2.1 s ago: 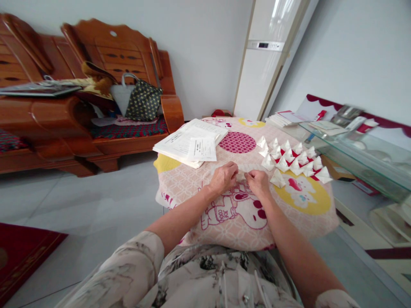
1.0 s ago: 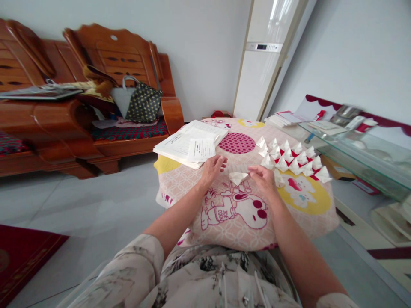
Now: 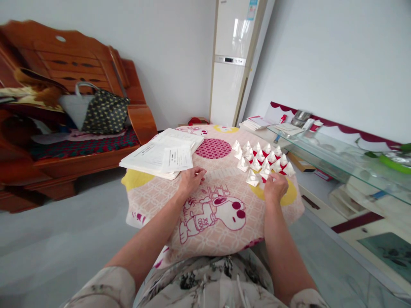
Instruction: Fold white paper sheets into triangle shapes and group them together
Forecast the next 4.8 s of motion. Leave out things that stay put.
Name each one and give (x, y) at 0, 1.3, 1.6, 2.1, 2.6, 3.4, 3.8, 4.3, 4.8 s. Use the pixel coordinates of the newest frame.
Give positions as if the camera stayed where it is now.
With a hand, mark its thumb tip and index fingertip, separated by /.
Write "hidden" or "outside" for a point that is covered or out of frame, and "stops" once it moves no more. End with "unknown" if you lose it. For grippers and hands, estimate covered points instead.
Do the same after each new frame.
small white printed paper sheet: (177, 159) (177, 159) (177, 159) (177, 159) (177, 159) (177, 155) (202, 168) (214, 173) (214, 174)
left hand: (205, 171)/(206, 174) (205, 173)/(206, 175) (205, 174)/(206, 175) (204, 174)/(206, 175) (204, 175)/(206, 177) (187, 168)/(187, 168) (211, 179)/(211, 184) (208, 184)/(204, 186) (204, 173)/(205, 172)
right hand: (271, 177)/(266, 176) (254, 181)/(255, 180) (256, 182)/(253, 182) (254, 181)/(253, 183) (255, 178)/(254, 178) (245, 181)/(242, 185) (229, 185)/(224, 175) (229, 180)/(233, 184) (227, 175)/(228, 180)

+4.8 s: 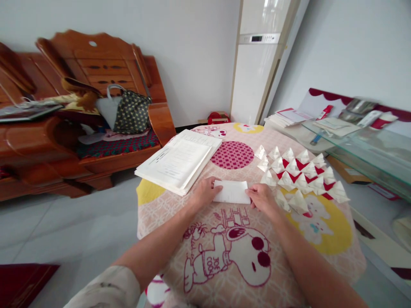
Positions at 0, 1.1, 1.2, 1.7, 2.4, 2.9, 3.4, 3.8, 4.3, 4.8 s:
left hand: (220, 187)/(221, 184) (214, 195)/(211, 174) (214, 195)/(211, 174) (214, 195)/(211, 174) (214, 195)/(211, 175) (213, 195)/(216, 179) (222, 200)/(235, 200) (224, 204)/(238, 204) stops
right hand: (247, 191)/(249, 199) (247, 193)/(248, 199) (247, 193)/(248, 199) (247, 193)/(248, 198) (247, 192)/(248, 198) (247, 192)/(248, 198) (246, 192)/(248, 197) (245, 190)/(242, 192) (240, 205)/(237, 207) (253, 206)/(251, 208)

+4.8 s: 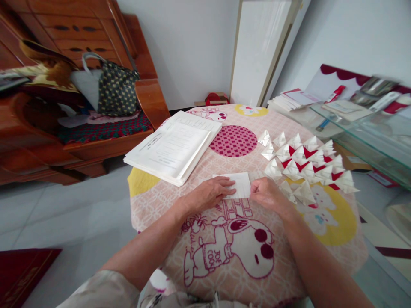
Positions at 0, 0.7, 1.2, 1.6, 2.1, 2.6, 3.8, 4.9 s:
small white printed paper sheet: (232, 186) (231, 185) (230, 185) (233, 185) (232, 187) (226, 173) (228, 180) (230, 180)
left hand: (226, 195)/(238, 194) (220, 198)/(230, 205) (207, 196)/(210, 203) (225, 193)/(230, 194) (225, 183)/(228, 171) (218, 172)/(215, 160) (222, 185)/(224, 177) (219, 175)/(220, 163)
right hand: (255, 196)/(253, 198) (241, 186)/(238, 188) (241, 187)/(239, 189) (250, 187)/(247, 191) (249, 185)/(249, 188) (238, 187)/(234, 182) (241, 189)/(244, 199) (241, 183)/(242, 189)

